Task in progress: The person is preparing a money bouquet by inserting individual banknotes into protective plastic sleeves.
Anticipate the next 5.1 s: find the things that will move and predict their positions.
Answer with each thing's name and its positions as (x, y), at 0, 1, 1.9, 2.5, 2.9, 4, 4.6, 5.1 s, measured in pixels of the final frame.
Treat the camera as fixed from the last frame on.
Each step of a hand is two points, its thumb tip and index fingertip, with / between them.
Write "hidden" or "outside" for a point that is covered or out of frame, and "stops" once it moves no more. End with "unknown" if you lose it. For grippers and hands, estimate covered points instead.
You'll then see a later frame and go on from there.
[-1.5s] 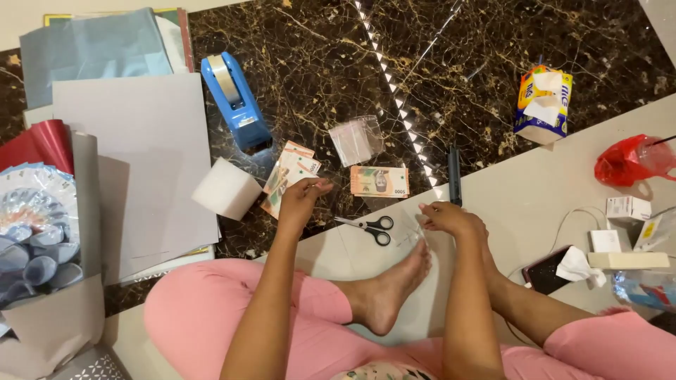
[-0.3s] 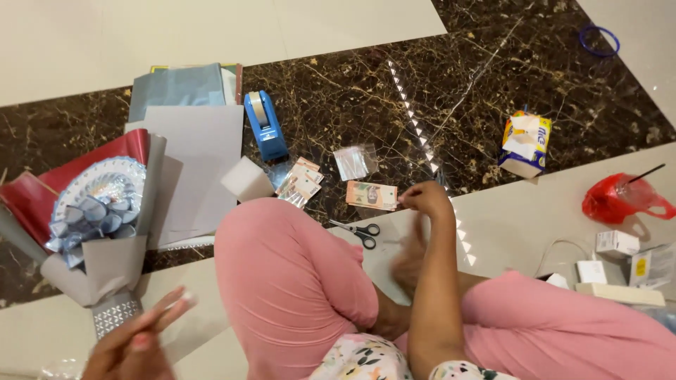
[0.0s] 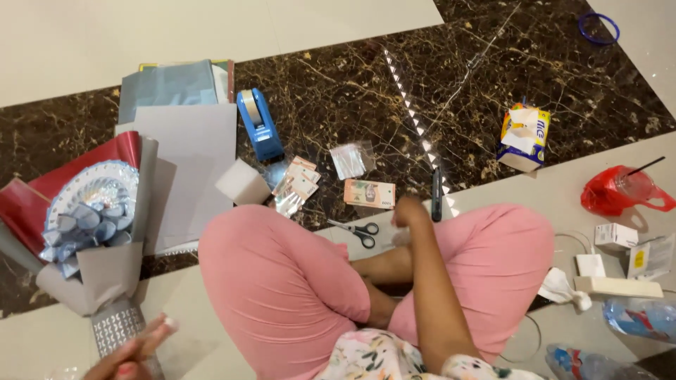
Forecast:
clear plastic sleeve: (389, 226) (388, 224) (395, 209) (386, 189) stops
left hand: (132, 342)/(163, 320) (320, 233)/(328, 225) (360, 165)/(369, 166) (369, 167)/(377, 171) (370, 177)/(371, 174) (372, 175)/(378, 171) (375, 182)/(379, 179) (378, 175)/(376, 177)
right hand: (397, 224)/(395, 225) (401, 221)/(401, 209) (402, 188)/(394, 188) (388, 184)/(390, 177) (391, 182)/(391, 176) (400, 183)/(398, 180) (410, 182)/(404, 185) (402, 181)/(402, 184)

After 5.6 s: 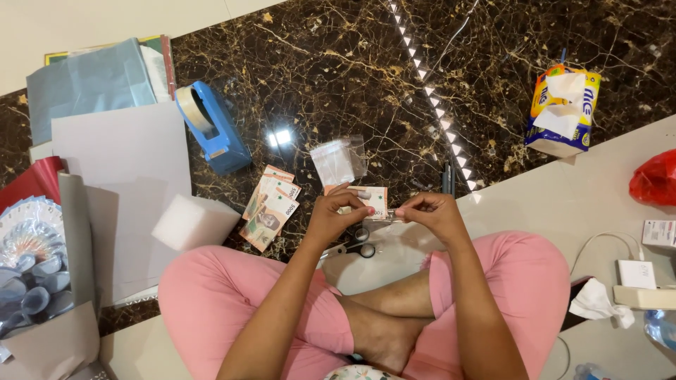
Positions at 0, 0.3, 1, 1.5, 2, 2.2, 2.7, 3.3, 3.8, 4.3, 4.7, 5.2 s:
clear plastic sleeve: (384, 225) (385, 226) (384, 226) (386, 226) (379, 226) (381, 225) (388, 231) (347, 202) (341, 198) (345, 195) stops
orange 5000 banknote: (358, 201) (358, 201) (358, 201) (358, 201) (358, 201) (358, 201) (358, 201) (356, 203) (387, 201) (396, 185) (396, 182) (389, 193)
left hand: (373, 208)/(366, 210) (373, 211)/(367, 211) (368, 213)/(365, 210) (367, 210)/(363, 203) (371, 213)/(366, 205) (368, 208)/(363, 203) (377, 239)/(375, 227) (335, 192)/(343, 189) (330, 186)/(327, 174) (334, 184)/(328, 176) stops
right hand: (397, 213)/(401, 210) (398, 213)/(402, 210) (398, 213)/(404, 212) (403, 209)/(413, 197) (375, 220)/(378, 200) (389, 208)/(387, 198) (387, 221)/(385, 210) (373, 212)/(381, 189) (412, 206)/(411, 194) (425, 192)/(429, 182) (424, 191)/(429, 182) (419, 198)/(423, 188)

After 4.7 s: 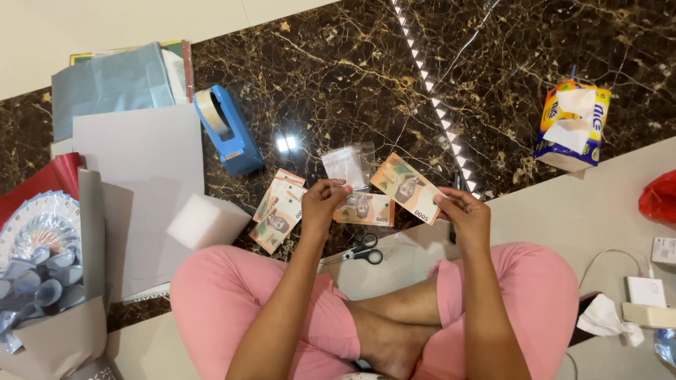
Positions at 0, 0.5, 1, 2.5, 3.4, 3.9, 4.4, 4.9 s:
clear plastic sleeve: (358, 198) (355, 196) (360, 199) (336, 190) (285, 203) stops
orange 5000 banknote: (408, 188) (401, 198) (405, 208) (336, 190) (285, 203) stops
clear plastic sleeve: hidden hidden hidden (350, 168) (350, 168) (363, 175) (380, 201) (378, 210)
left hand: (350, 188)/(343, 183) (351, 187)/(344, 183) (359, 194)/(351, 187) (331, 193)/(307, 190) (329, 205)/(322, 197) (357, 190)/(353, 181) (372, 209)/(383, 199) (378, 216)/(382, 210)
right hand: (435, 198)/(440, 189) (430, 205)/(435, 195) (433, 210)/(435, 198) (409, 200)/(409, 184) (367, 177)/(383, 167) (380, 174)/(381, 167) (382, 209)/(381, 201) (382, 204)/(382, 202)

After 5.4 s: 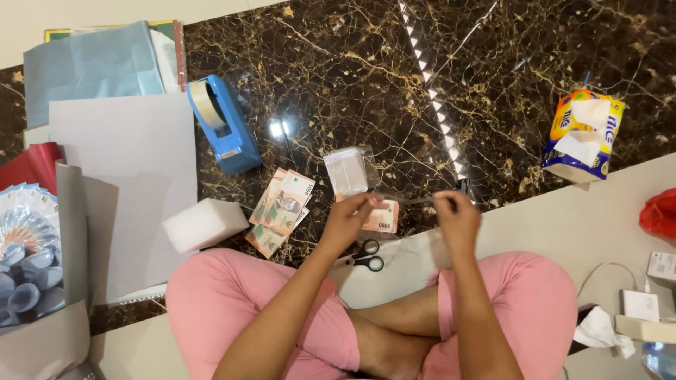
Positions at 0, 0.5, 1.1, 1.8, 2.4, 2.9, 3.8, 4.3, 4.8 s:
clear plastic sleeve: (382, 214) (363, 203) (391, 327) outside outside outside outside outside outside
left hand: (377, 200)/(386, 198) (352, 196)/(362, 195) (353, 336)/(358, 316) outside outside outside outside outside outside
right hand: (436, 203)/(435, 199) (411, 314)/(399, 301) (429, 289)/(422, 266) outside/(420, 365) outside outside outside outside outside

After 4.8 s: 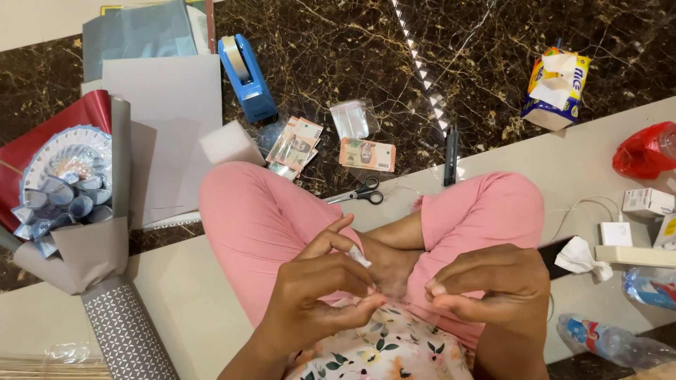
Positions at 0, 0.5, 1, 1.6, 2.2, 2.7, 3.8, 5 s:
clear plastic sleeve: (401, 296) (399, 267) (398, 165) (388, 141) (368, 130) (361, 125) (366, 119) (370, 126)
orange 5000 banknote: (368, 155) (368, 155) (368, 155) (368, 155) (368, 152) (376, 143) (444, 104) (409, 106)
left hand: (387, 299)/(365, 302) (382, 260)/(370, 233) (391, 158)/(390, 149) (379, 133)/(379, 132) (359, 124)/(355, 120) (353, 115)/(350, 116) (359, 113)/(355, 112) (362, 120)/(358, 118)
right hand: (430, 305)/(440, 287) (432, 264)/(434, 256) (404, 165)/(400, 139) (398, 133)/(401, 124) (380, 164)/(392, 144) (401, 152)/(399, 146) (449, 124)/(446, 122) (439, 121)/(446, 117)

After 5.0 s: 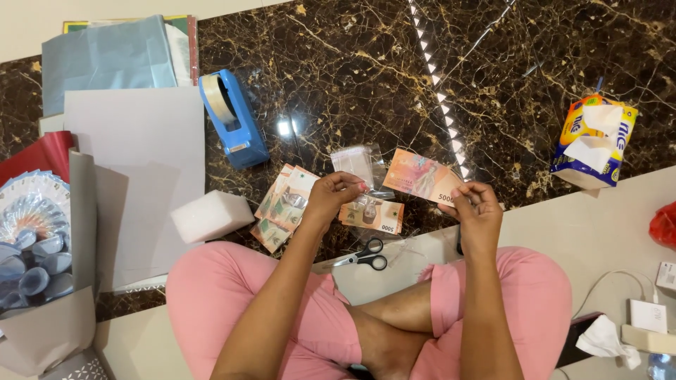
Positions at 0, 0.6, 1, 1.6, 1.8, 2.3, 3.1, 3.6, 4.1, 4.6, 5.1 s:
clear plastic sleeve: (375, 193) (378, 195) (378, 195) (384, 198) (384, 198) (382, 200) (400, 185) (400, 178) (397, 178) (307, 196) (290, 186)
orange 5000 banknote: (423, 177) (414, 189) (414, 189) (402, 196) (397, 195) (388, 198) (402, 184) (400, 178) (397, 178) (307, 196) (290, 186)
left hand: (366, 187)/(362, 181) (363, 189)/(362, 180) (364, 190)/(364, 179) (369, 198)/(368, 187) (367, 199)/(369, 187) (369, 202)/(373, 190) (386, 201)/(404, 180) (387, 205)/(384, 194) (350, 189)/(353, 186) (259, 162)/(264, 155) (232, 161)/(236, 154)
right hand: (457, 192)/(465, 189) (447, 200)/(451, 192) (448, 200)/(448, 193) (434, 202)/(437, 194) (429, 201)/(431, 193) (421, 204)/(423, 191) (396, 207)/(393, 204) (400, 209)/(401, 198) (394, 206)/(397, 198) (308, 225)/(313, 216) (281, 209)/(299, 215)

